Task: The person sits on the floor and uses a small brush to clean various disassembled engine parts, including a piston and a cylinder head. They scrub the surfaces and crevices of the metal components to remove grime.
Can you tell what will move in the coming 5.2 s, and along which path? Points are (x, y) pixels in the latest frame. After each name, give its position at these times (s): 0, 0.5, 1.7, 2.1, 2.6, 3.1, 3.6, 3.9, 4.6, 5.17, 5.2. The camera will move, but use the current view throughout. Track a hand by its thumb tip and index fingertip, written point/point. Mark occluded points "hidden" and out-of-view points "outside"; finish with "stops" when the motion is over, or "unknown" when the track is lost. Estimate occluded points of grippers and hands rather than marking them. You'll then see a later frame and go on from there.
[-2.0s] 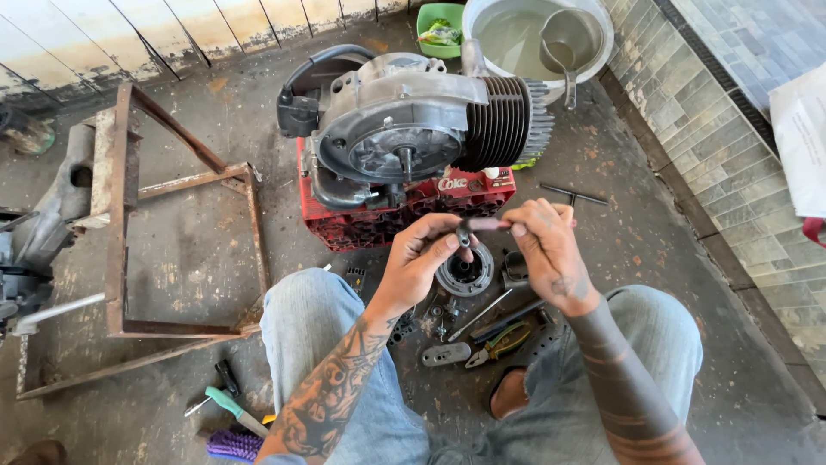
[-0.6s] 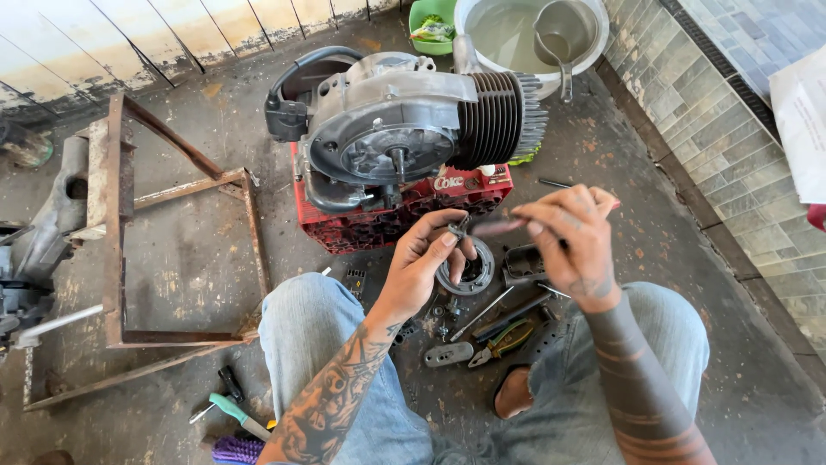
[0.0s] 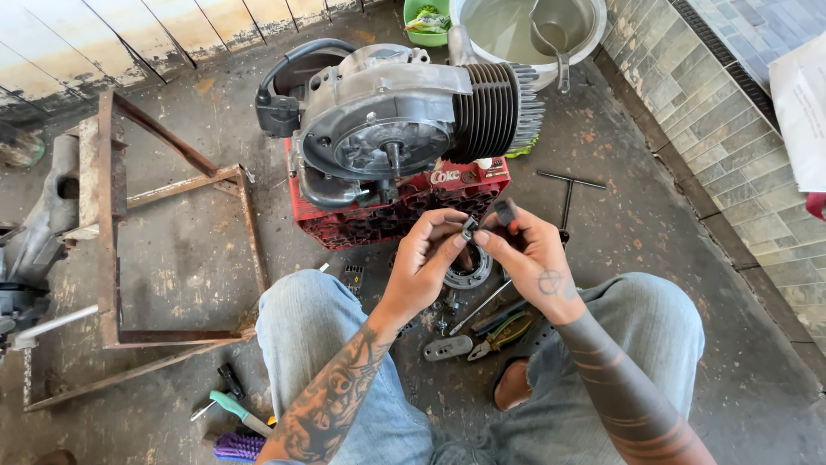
small red-handled brush: (511, 222) (522, 235) (544, 261) (533, 270) (545, 272) (530, 210) (513, 236) (509, 240) (571, 206) (513, 315) (513, 316)
small dark metal part: (469, 230) (465, 243) (479, 246) (476, 251) (476, 258) (457, 236) (466, 254) (469, 252) (468, 244) (493, 333) (493, 335)
left hand: (462, 236)/(465, 218) (480, 252)/(477, 215) (473, 254)/(489, 229) (481, 261)/(486, 237) (480, 264)/(489, 243) (444, 231)/(465, 220) (452, 241)/(469, 231) (451, 245)/(465, 235) (472, 246)/(471, 235) (491, 343)/(495, 327) (486, 345)/(491, 329)
right hand: (479, 237)/(482, 234) (487, 239)/(479, 243) (474, 257)/(479, 257) (478, 258)/(482, 265) (478, 267)/(488, 275) (533, 222)/(510, 228) (511, 232)/(515, 223) (509, 242)/(515, 229) (536, 229)/(537, 220) (503, 334)/(504, 332) (501, 336)/(502, 334)

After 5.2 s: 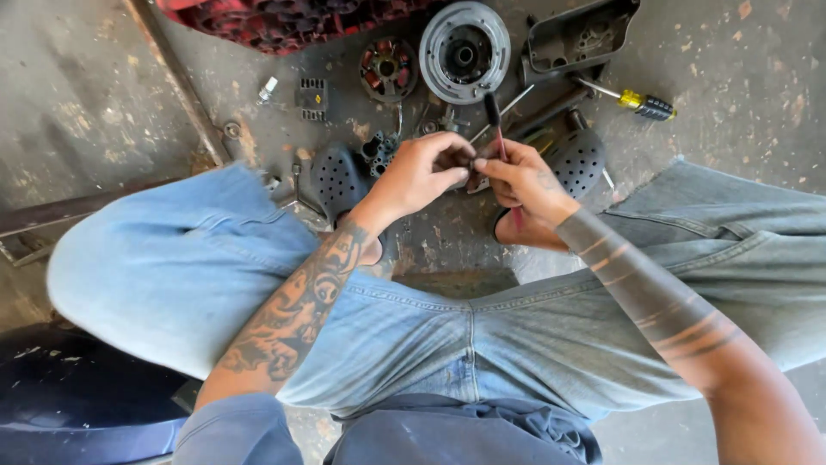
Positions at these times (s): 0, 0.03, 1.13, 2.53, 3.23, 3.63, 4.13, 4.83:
small red-handled brush: (498, 137) (498, 138) (517, 150) (514, 152) (453, 166) (443, 173) (457, 168) (479, 160)
small dark metal part: (467, 163) (467, 164) (349, 180) (399, 161) (399, 155) (388, 160) (412, 156) (397, 151)
left hand: (463, 177)/(471, 156) (457, 178)/(465, 157) (351, 185)/(350, 171) (402, 167)/(397, 157) (400, 167)/(394, 155) (391, 160)/(390, 146) (422, 161)/(412, 148) (411, 158)/(400, 141)
right hand: (480, 164)/(482, 160) (478, 166)/(480, 162) (460, 160)/(460, 150) (465, 155)/(474, 152) (458, 160)/(465, 152) (449, 177)/(450, 164) (419, 162)/(419, 155) (569, 137)/(572, 129)

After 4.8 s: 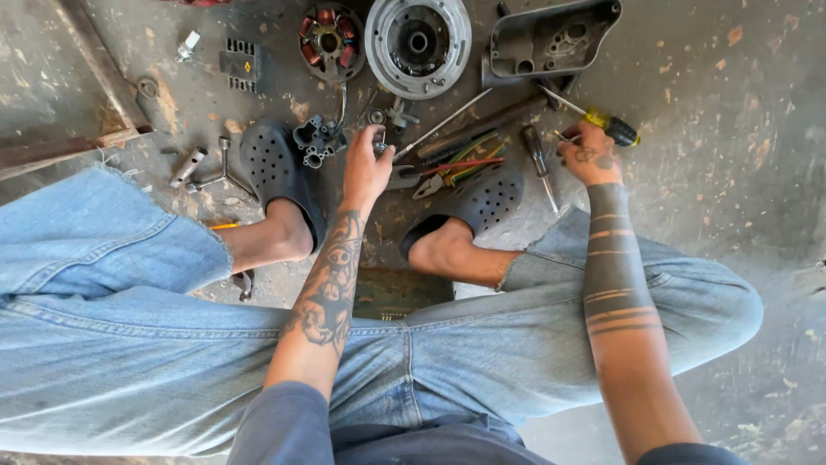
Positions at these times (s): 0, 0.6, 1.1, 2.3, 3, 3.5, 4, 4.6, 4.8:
small red-handled brush: (458, 165) (458, 165) (458, 165) (466, 124) (792, 182) (723, 213) (636, 118) (568, 77) (543, 73)
small silver carburetor cover: (401, 116) (401, 116) (411, 113) (342, 219) outside outside outside (433, 172) (439, 154)
left hand: (393, 150)/(384, 130) (396, 151)/(390, 120) (428, 126)/(400, 112) (355, 195)/(362, 162) (408, 273)/(416, 123) (448, 256)/(389, 108) (382, 251)/(376, 137) (431, 173)/(436, 154) (442, 157)/(438, 145)
right hand: (561, 146)/(565, 137) (571, 134)/(573, 122) (573, 134)/(587, 117) (488, 133)/(485, 122) (822, 146)/(739, 154) (737, 134)/(663, 152) (670, 118)/(624, 130) (566, 95)/(573, 101) (546, 98)/(563, 96)

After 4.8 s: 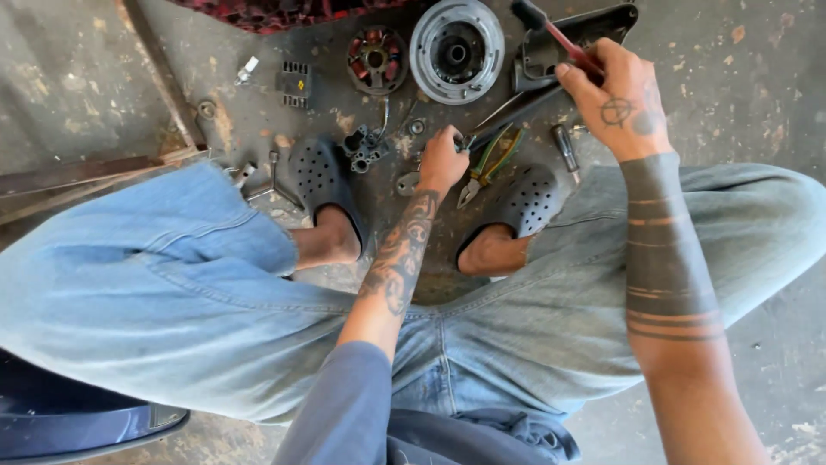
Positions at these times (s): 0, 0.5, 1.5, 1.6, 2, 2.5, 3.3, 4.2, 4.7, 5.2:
small red-handled brush: (563, 41) (570, 28) (574, 45) (592, 60) (534, 230) (474, 221) (515, 77) (412, 74) (592, 107) (490, 155)
small silver carburetor cover: (461, 142) (421, 134) stops
grey metal carburetor body: (365, 147) (362, 140) (344, 99) (320, 115) (311, 266) (326, 226) (274, 72) (214, 81) (233, 33) (294, 122)
left hand: (463, 153)/(458, 142) (396, 140)/(393, 114) (337, 134)/(304, 41) (324, 139)/(257, 24) (321, 232)/(248, 174) (343, 221)/(313, 144) (314, 118)/outside (257, 104)/(213, 53) (256, 62)/(171, 13) (314, 122)/(299, 85)
right hand: (566, 71)/(583, 69) (575, 63)/(591, 59) (595, 66)/(583, 48) (614, 80)/(590, 57) (585, 232)/(617, 199) (529, 226)/(538, 199) (566, 82)/(581, 31) (463, 89)/(470, 48) (635, 166)/(625, 125) (537, 177)/(534, 152)

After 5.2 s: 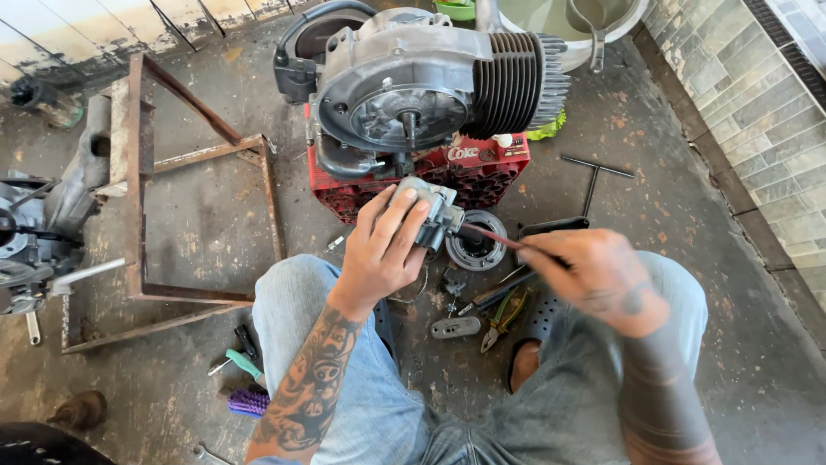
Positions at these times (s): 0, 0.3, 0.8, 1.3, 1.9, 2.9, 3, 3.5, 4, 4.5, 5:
small red-handled brush: (503, 240) (524, 182) (496, 175) (499, 168) (510, 187) (519, 222) (503, 224) (498, 223) (532, 201) (524, 190) (508, 226)
grey metal carburetor body: (431, 213) (463, 225) (482, 223) (483, 219) (411, 200) (426, 232) (432, 231) (441, 236) (441, 237) (419, 229) (430, 234)
left hand: (427, 226)/(433, 203) (455, 239)/(469, 217) (474, 235)/(478, 202) (493, 261)/(462, 170) (408, 225)/(405, 167) (456, 268)/(428, 196) (457, 266)/(431, 196) (462, 266)/(435, 202) (459, 262)/(431, 207) (452, 269)/(422, 197) (443, 256)/(449, 209)
right hand: (527, 250)/(524, 243) (530, 215)/(510, 203) (490, 230)/(482, 200) (503, 229)/(496, 219) (527, 214)/(500, 206) (543, 224)/(530, 219) (527, 228)/(515, 223) (520, 227)/(507, 220) (551, 207)/(541, 198) (540, 198)/(537, 186) (528, 226)/(527, 215)

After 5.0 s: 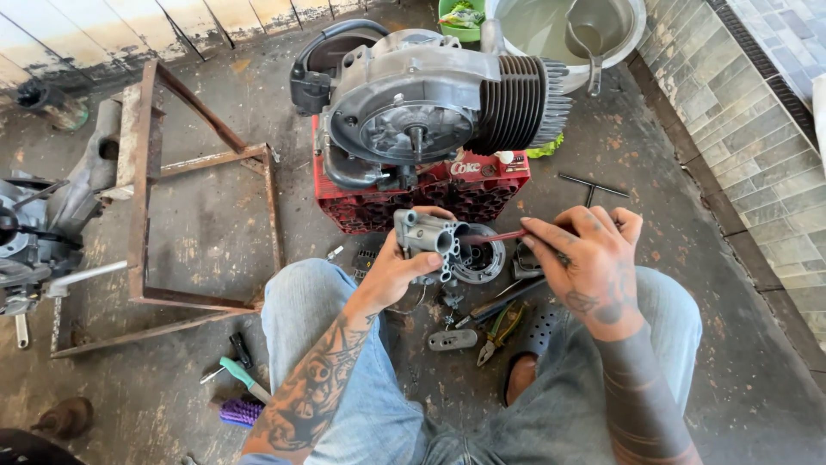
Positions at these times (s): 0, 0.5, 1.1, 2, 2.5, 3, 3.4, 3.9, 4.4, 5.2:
small red-handled brush: (506, 235) (525, 234) (495, 235) (483, 241) (509, 239) (490, 236) (522, 212) (502, 242) (600, 176) (518, 263)
grey metal carburetor body: (430, 242) (460, 247) (447, 242) (444, 245) (434, 249) (427, 248) (370, 227) (421, 247) (429, 242) (437, 261)
left hand: (443, 262)/(449, 219) (455, 243)/(472, 234) (461, 247)/(462, 219) (463, 272)/(450, 223) (456, 277)/(437, 222) (450, 277)/(433, 217) (370, 248)/(364, 188) (403, 232)/(444, 204) (406, 217)/(446, 209) (412, 219)/(470, 232)
right hand: (524, 236)/(524, 225) (547, 225)/(551, 213) (512, 234)/(519, 225) (507, 237)/(504, 246) (534, 238)/(535, 233) (513, 239)/(515, 225) (543, 217)/(545, 212) (524, 237)/(524, 228) (620, 180)/(633, 176) (549, 245)/(549, 233)

